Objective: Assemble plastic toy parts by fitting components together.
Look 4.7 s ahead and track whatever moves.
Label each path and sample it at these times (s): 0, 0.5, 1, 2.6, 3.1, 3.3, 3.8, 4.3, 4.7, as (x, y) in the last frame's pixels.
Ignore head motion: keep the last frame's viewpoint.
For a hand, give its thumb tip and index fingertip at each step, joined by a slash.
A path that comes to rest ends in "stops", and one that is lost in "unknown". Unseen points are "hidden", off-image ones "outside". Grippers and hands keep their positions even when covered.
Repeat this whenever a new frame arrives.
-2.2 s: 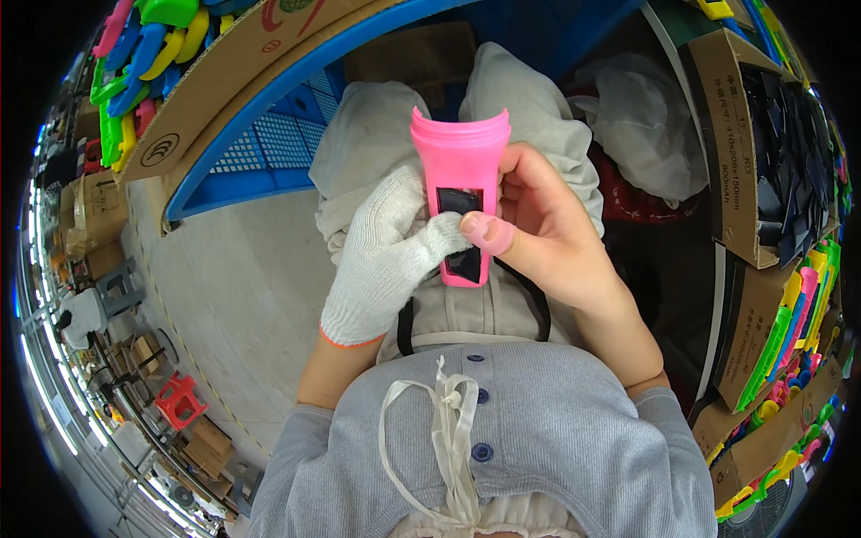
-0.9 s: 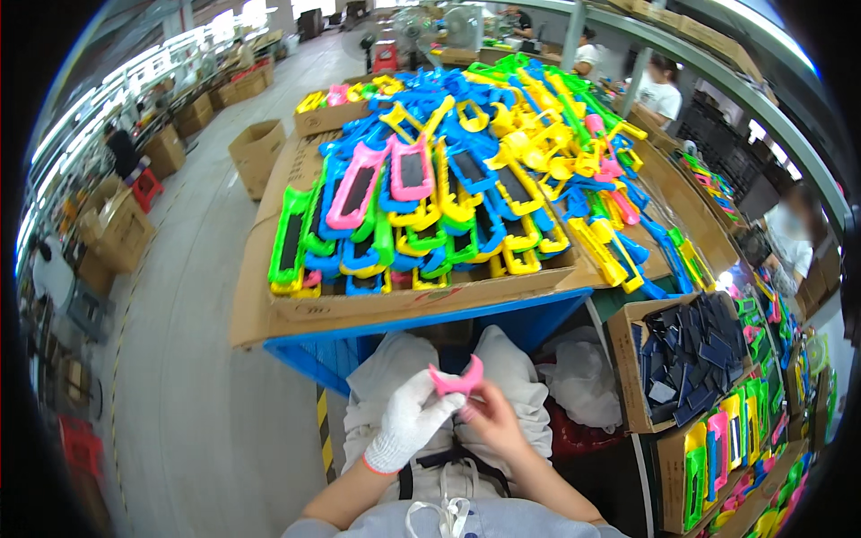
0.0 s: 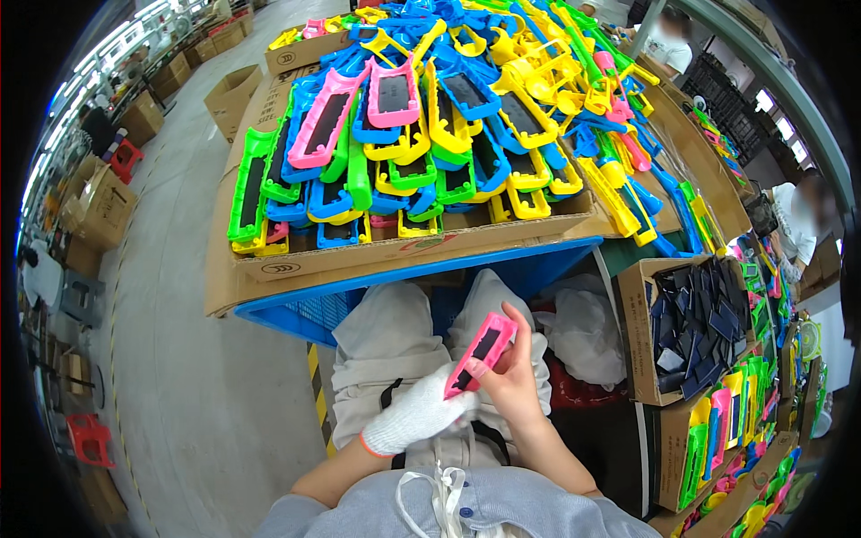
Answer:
pink flashlight shell with black panel: (482, 352) (519, 131) hidden (484, 105) stops
pink flashlight shell: hidden hidden hidden (630, 177) (542, 340) (500, 386) (371, 344) (428, 349) (448, 345)
black solar panel: hidden hidden hidden hidden hidden hidden (425, 398) (468, 356) (467, 364)
left hand: (473, 398)/(473, 389) (401, 379)/(399, 364) (422, 407)/(421, 394) (444, 395)/(445, 383) (452, 379)/(446, 358) (458, 363)/(472, 323) (379, 361)/(386, 354) (421, 353)/(438, 358) (441, 364)/(454, 358)
right hand: (469, 362)/(500, 311) (555, 158)/(563, 191) (547, 190)/(560, 200) (692, 188)/(687, 159) (566, 418)/(570, 426) (524, 419)/(523, 412) (439, 409)/(440, 398) (475, 368)/(467, 369) (470, 364)/(474, 354)

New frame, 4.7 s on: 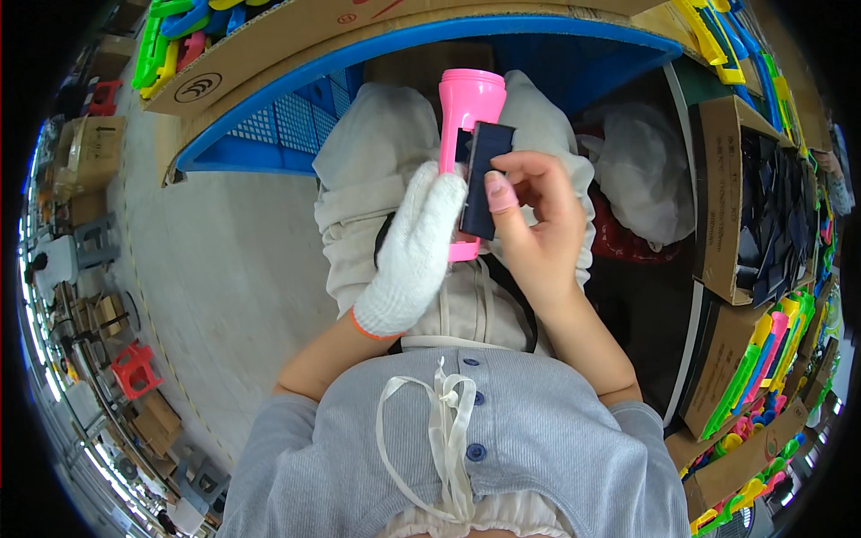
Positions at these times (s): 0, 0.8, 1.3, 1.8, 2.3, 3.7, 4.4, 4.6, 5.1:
pink flashlight shell: (460, 155) (427, 131) (468, 155) (482, 164) (475, 163) (467, 177) (418, 146) (426, 141) (434, 203)
black solar panel: (486, 180) (512, 174) (484, 183) (469, 188) (467, 184) (457, 212) (421, 176) (429, 170) (426, 159)
left hand: (448, 181)/(470, 174) (443, 167)/(450, 161) (477, 198)/(479, 174) (475, 214)/(482, 170) (472, 186)/(456, 181) (485, 201)/(481, 170) (430, 152)/(429, 128) (429, 146)/(429, 120) (422, 169)/(414, 143)
right hand: (490, 181)/(497, 167) (523, 181)/(540, 172) (489, 192)/(504, 181) (485, 185)/(486, 139) (469, 174)/(475, 146) (473, 192)/(474, 143) (460, 211)/(455, 164) (441, 228)/(443, 195) (506, 140)/(486, 123)

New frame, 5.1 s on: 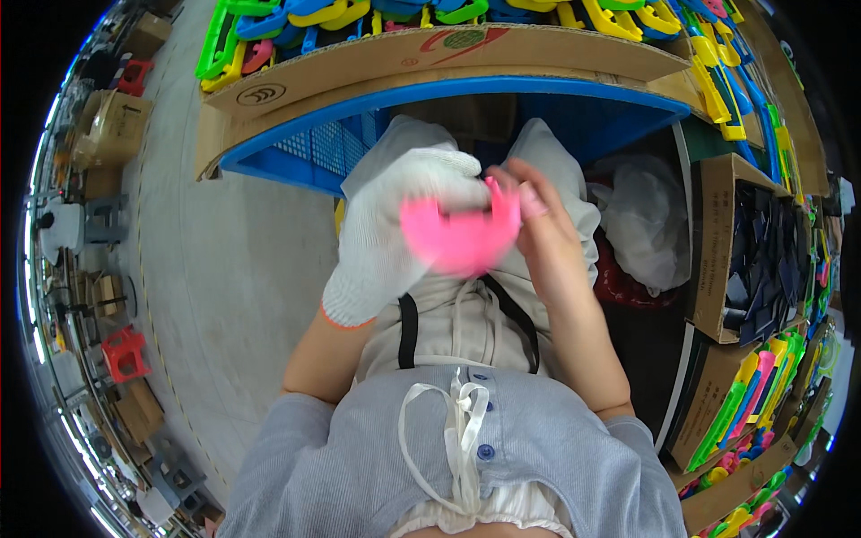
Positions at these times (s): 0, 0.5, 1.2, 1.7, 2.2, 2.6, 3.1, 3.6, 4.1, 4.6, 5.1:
pink flashlight shell: (461, 231) (466, 190) (292, 215) (336, 310) hidden outside outside stops
black solar panel: (461, 191) (460, 181) (308, 207) (357, 287) outside hidden hidden hidden hidden hidden hidden
pink flashlight shell: hidden hidden hidden hidden hidden hidden (701, 2) hidden (593, 66) (565, 164) (533, 258)
black solar panel: hidden hidden hidden hidden hidden hidden hidden hidden hidden (712, 203) (745, 220)
left hand: (459, 200)/(455, 176) (474, 222)/(490, 222) (340, 232)/(364, 244) (279, 284)/(295, 267) (402, 214)/(360, 189) (394, 212)/(358, 188) (382, 214)/(350, 188) (454, 202)/(458, 186) (588, 29)/(651, 111) (576, 154)/(585, 191) (529, 250)/(526, 259)
right hand: (530, 182)/(512, 164) (468, 152)/(459, 138) (278, 193)/(274, 180) (378, 251)/(367, 243) outside outside (693, 9)/(696, 2) unknown

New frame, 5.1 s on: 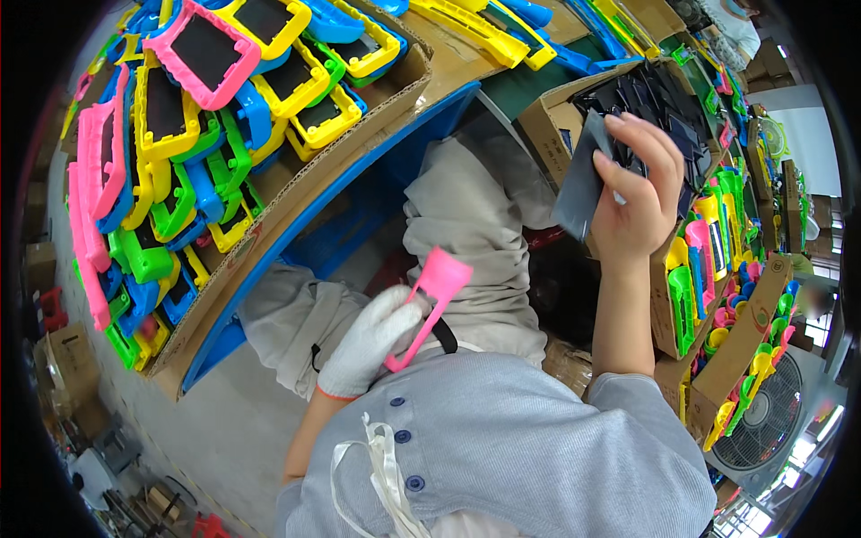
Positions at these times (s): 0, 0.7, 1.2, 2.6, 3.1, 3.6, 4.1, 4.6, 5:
pink flashlight shell: (426, 307) (377, 249) (358, 255) (341, 260) (348, 261) (328, 258) (385, 285) (314, 281) (323, 304)
black solar panel: (583, 175) (404, 246) (395, 250) (378, 257) (381, 263) (366, 239) (393, 215) (343, 200) (373, 221)
left hand: (418, 307)/(423, 308) (353, 248)/(376, 242) (339, 245)/(369, 234) (365, 261)/(351, 238) (363, 270)/(350, 252) (352, 264)/(329, 239) (304, 296)/(297, 269) (376, 271)/(375, 260) (386, 299)/(378, 282)
right hand: (597, 157)/(601, 156) (386, 263)/(405, 263) (370, 254)/(400, 260) (354, 248)/(347, 218) (379, 305)/(383, 280) (372, 287)/(368, 265) (377, 235)/(352, 230) (291, 236)/(277, 232) (320, 234)/(297, 206)

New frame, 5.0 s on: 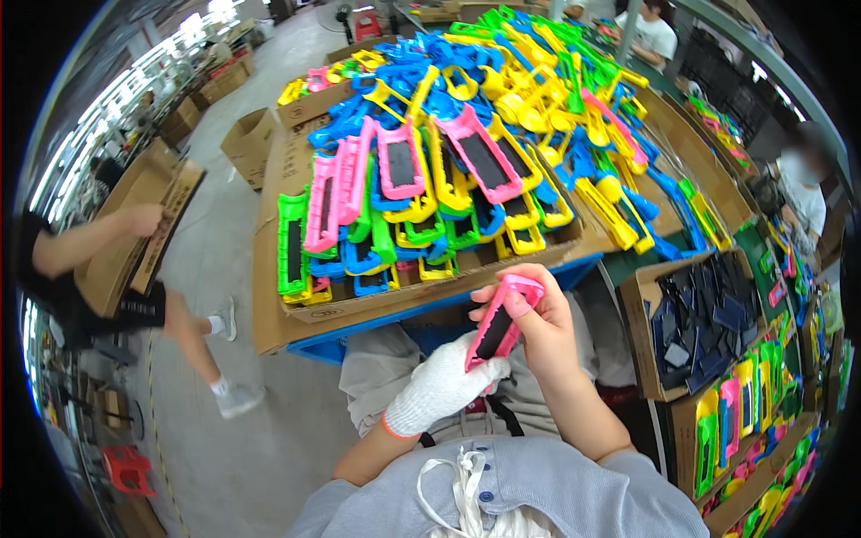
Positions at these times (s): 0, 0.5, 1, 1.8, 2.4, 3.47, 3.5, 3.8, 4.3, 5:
pink flashlight shell: (498, 327) (465, 347) (466, 330) (541, 162) (558, 164) stops
black solar panel: (495, 330) (463, 349) (463, 329) (545, 166) (562, 167) stops
pink flashlight shell: (612, 124) (612, 124) (612, 124) (612, 124) (605, 111) (707, 305) (704, 309) (447, 337) (471, 395) (479, 409)
left hand: (504, 366)/(500, 356) (489, 370)/(488, 365) (487, 372)/(491, 348) (350, 351)/(350, 324) (308, 365)/(312, 347) (400, 370)/(411, 363) (396, 372)/(406, 365) (467, 410)/(430, 327) (465, 399)/(469, 398) (469, 426)/(473, 417)
right hand: (509, 294)/(500, 275) (465, 311)/(459, 299) (473, 281)/(487, 243) (558, 182)/(572, 187) (613, 123)/(613, 111) (723, 255)/(717, 279) (724, 260)/(718, 286) (466, 319)/(435, 336) (659, 336)/(672, 334) (664, 341)/(671, 322)

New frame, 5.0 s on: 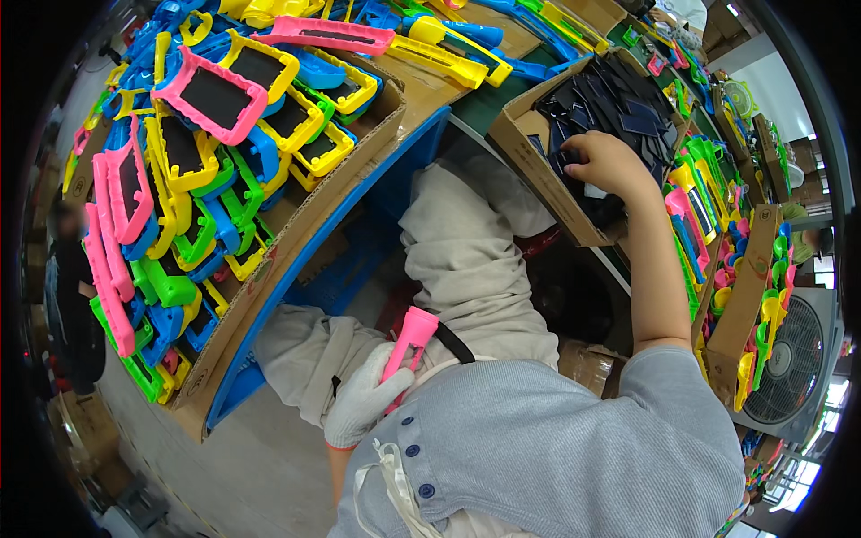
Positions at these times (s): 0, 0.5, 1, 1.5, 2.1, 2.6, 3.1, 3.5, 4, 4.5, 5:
pink flashlight shell: (406, 355) (405, 352) (388, 312) (333, 299) (337, 297) (338, 304) (342, 307) (343, 309) (358, 322) (355, 314) (316, 295)
black solar panel: hidden (580, 161) (475, 238) (398, 283) (383, 290) (375, 300) (382, 304) (379, 309) (381, 327) (373, 320) (345, 300)
left hand: (410, 374)/(410, 357) (412, 371)/(411, 351) (403, 333)/(406, 281) (395, 289)/(362, 258) (327, 291)/(344, 261) (335, 296)/(348, 266) (364, 299)/(353, 264) (363, 310)/(350, 274) (388, 320)/(365, 285) (373, 300)/(359, 282) (343, 294)/(320, 266)
right hand: (572, 170)/(570, 146) (580, 172)/(581, 154) (503, 305)/(532, 315) (443, 266)/(417, 292) (401, 313)/(423, 310) (390, 323)/(418, 319) (397, 330)/(427, 321) (397, 343)/(410, 325) (392, 325)/(367, 271) (370, 307)/(354, 261) (371, 327)/(369, 307)

